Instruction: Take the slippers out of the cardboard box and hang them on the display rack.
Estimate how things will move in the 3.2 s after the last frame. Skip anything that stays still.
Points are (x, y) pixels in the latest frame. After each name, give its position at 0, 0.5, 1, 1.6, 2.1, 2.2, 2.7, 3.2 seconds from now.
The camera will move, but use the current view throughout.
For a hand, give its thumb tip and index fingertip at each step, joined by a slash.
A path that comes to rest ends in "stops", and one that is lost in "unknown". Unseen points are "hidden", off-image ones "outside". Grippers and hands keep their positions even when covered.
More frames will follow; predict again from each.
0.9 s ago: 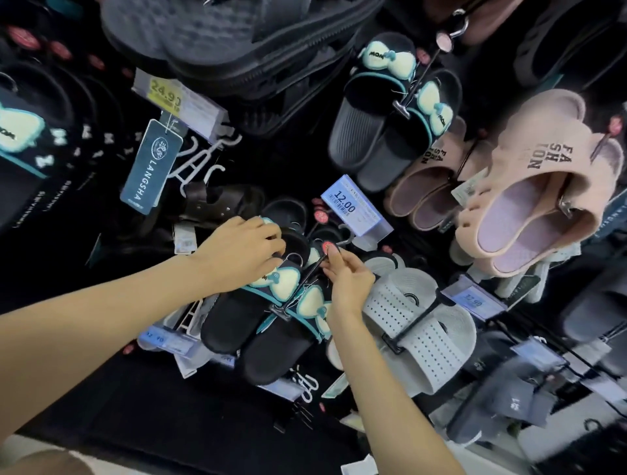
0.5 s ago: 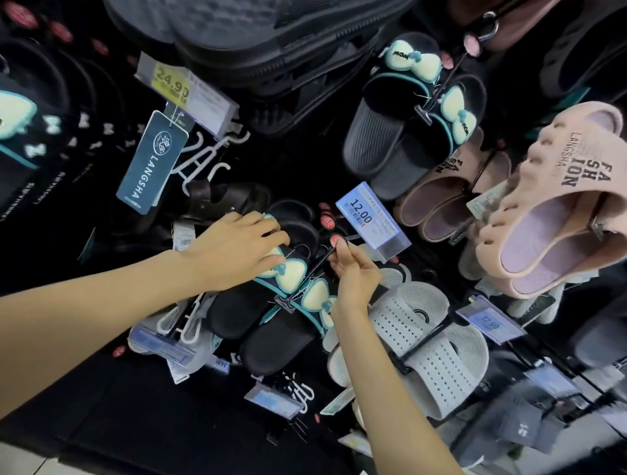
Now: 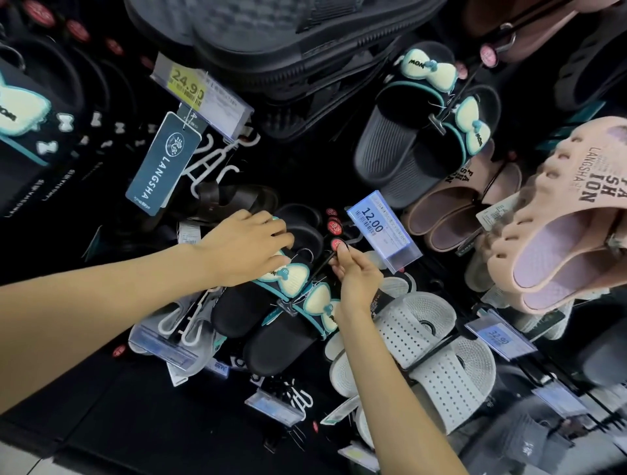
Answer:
pair of black slippers with teal-trimmed bows: (283, 309) (276, 305) (274, 306) (285, 293) (283, 288) (283, 289) (288, 307) (289, 308)
left hand: (286, 257)/(281, 245) (269, 253)/(262, 243) (267, 257)/(265, 243) (294, 231)/(295, 217) (282, 230)/(282, 220) (283, 231)/(282, 222) (277, 263)/(275, 248) (273, 270)/(295, 237)
right hand: (339, 247)/(335, 247) (326, 239)/(324, 238) (325, 242)/(324, 240) (343, 240)/(342, 237) (338, 232)/(334, 230) (339, 232)/(334, 232) (342, 244)/(339, 242) (332, 269)/(343, 260)

